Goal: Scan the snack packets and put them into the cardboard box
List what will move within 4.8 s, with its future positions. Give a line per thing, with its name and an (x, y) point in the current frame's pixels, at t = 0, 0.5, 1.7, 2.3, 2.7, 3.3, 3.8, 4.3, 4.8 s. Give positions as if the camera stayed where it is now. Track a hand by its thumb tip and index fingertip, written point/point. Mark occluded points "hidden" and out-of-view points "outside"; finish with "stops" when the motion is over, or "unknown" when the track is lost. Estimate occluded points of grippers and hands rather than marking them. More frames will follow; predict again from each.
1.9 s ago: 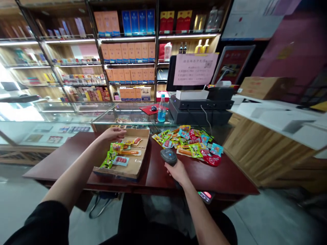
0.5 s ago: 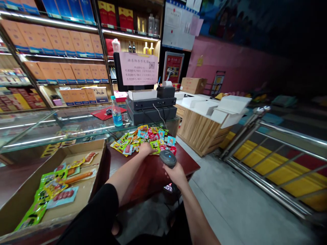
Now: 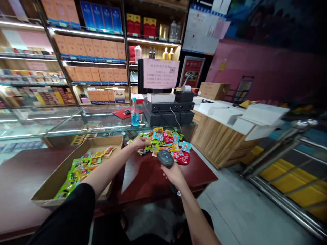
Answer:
gray handheld barcode scanner: (166, 159) (148, 157) (153, 157) (178, 158) (176, 159) (156, 161) (157, 161) (149, 159) (153, 160)
green snack packet: (147, 139) (136, 148) hidden hidden hidden hidden hidden hidden hidden
light blue snack packet: hidden hidden hidden (155, 135) (154, 140) (141, 150) (141, 152) (111, 144) (98, 166)
left hand: (154, 144)/(149, 144) (136, 148)/(133, 146) (119, 144)/(118, 145) (161, 136)/(156, 136) (156, 138)/(151, 139) (140, 150)/(137, 149) (140, 151)/(137, 149) (112, 143)/(108, 142) (123, 141)/(120, 141)
right hand: (161, 166)/(162, 165) (144, 166)/(146, 165) (149, 164)/(151, 164) (174, 164)/(175, 163) (172, 165)/(172, 164) (153, 169)/(154, 165) (153, 169)/(154, 165) (146, 167)/(148, 167) (149, 167)/(151, 167)

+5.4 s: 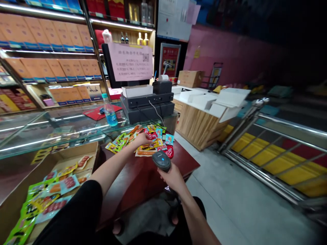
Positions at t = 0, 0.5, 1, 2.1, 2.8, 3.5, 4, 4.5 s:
gray handheld barcode scanner: (161, 161) (165, 163) (142, 165) (134, 166) (125, 169) (151, 168) (138, 156) (138, 153)
light blue snack packet: (158, 143) (152, 145) (121, 152) (116, 158) (49, 178) stops
long yellow sausage packet: (145, 153) (145, 153) (145, 153) (145, 153) (145, 153) (144, 160) (143, 160) hidden
left hand: (153, 142)/(149, 141) (153, 146)/(148, 143) (127, 151)/(122, 149) (117, 160)/(112, 156) (49, 161)/(41, 162) (137, 162)/(138, 159) (128, 177)/(135, 169) (138, 159)/(139, 157)
right hand: (159, 168)/(159, 165) (162, 170)/(162, 167) (139, 174)/(140, 170) (130, 177)/(132, 171) (121, 180)/(124, 177) (146, 177)/(149, 175) (132, 166)/(136, 158) (132, 162)/(136, 161)

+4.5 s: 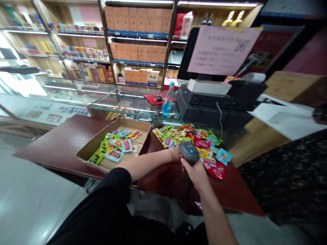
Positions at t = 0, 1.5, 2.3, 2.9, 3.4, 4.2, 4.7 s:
gray handheld barcode scanner: (189, 152) (104, 152) (152, 142) (170, 135) (149, 141) (155, 137) (154, 141)
long yellow sausage packet: hidden (43, 153) (95, 144) (95, 144) (95, 144) (95, 144) hidden
green snack packet: hidden hidden hidden hidden (142, 131) (131, 137) (131, 131)
light blue snack packet: (169, 142) (169, 142) (169, 142) (152, 148) (134, 154) (132, 157) (132, 157)
light blue snack packet: hidden hidden hidden hidden (142, 148) (149, 151) (149, 151)
pale-edged snack packet: hidden hidden hidden hidden (147, 127) (151, 128) (154, 129)
left hand: (179, 156)/(181, 155) (52, 153)/(59, 151) (147, 146)/(149, 134) unknown
right hand: (180, 158)/(182, 159) (93, 166)/(100, 163) (143, 149)/(147, 153) (162, 140)/(164, 148) (142, 149)/(145, 155) (150, 147)/(154, 149) (150, 151)/(154, 152)

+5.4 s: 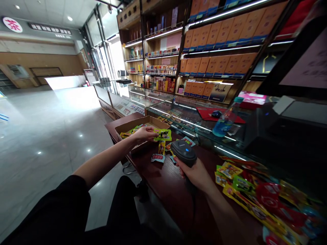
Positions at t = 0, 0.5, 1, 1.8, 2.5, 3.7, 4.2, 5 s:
light blue snack packet: (158, 158) (158, 158) (158, 158) (161, 144) (163, 139) (136, 126) hidden hidden
left hand: (161, 135)/(158, 132) (160, 134)/(155, 131) (148, 138)/(145, 135) (162, 148)/(158, 146) (165, 140)/(162, 136) (138, 123)/(134, 123) (164, 144)/(160, 143) (163, 156)/(160, 151)

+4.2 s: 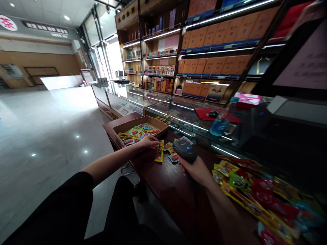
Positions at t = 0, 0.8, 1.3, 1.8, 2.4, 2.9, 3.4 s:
narrow yellow snack packet: (160, 151) (160, 150) (164, 147) (164, 144) (125, 130) stops
green snack packet: (168, 146) (168, 146) (168, 146) (168, 146) (168, 146) (172, 148) (157, 139)
left hand: (162, 144)/(158, 143) (162, 156)/(158, 151) (165, 153)/(162, 147) (165, 151)/(162, 145) (157, 141)/(159, 137) (164, 148)/(168, 145) (159, 138)/(153, 136)

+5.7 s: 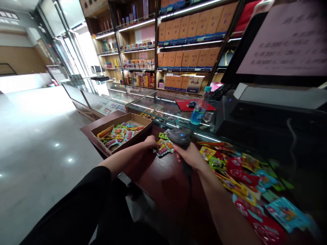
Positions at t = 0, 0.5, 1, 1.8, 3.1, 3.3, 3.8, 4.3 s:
gray handheld barcode scanner: (179, 139) (169, 142) (161, 150) (169, 143) (185, 137) (180, 140) (164, 150) (163, 151)
small yellow snack packet: (161, 144) (150, 139) (132, 140) (127, 127) hidden hidden hidden hidden
green snack packet: (163, 136) (163, 136) (163, 136) (163, 136) (168, 137) (158, 134) (140, 135) (141, 137)
left hand: (161, 149)/(158, 143) (151, 140)/(148, 139) (136, 141)/(132, 137) (121, 124)/(118, 124) (167, 144)/(167, 143) (161, 137)/(158, 138) (141, 137)/(138, 133) (142, 137)/(139, 133)
right hand: (171, 145)/(175, 150) (162, 151)/(167, 155) (152, 160)/(159, 160) (161, 152)/(166, 156) (178, 146)/(180, 150) (173, 148)/(177, 152) (159, 160)/(164, 161) (158, 162)/(163, 162)

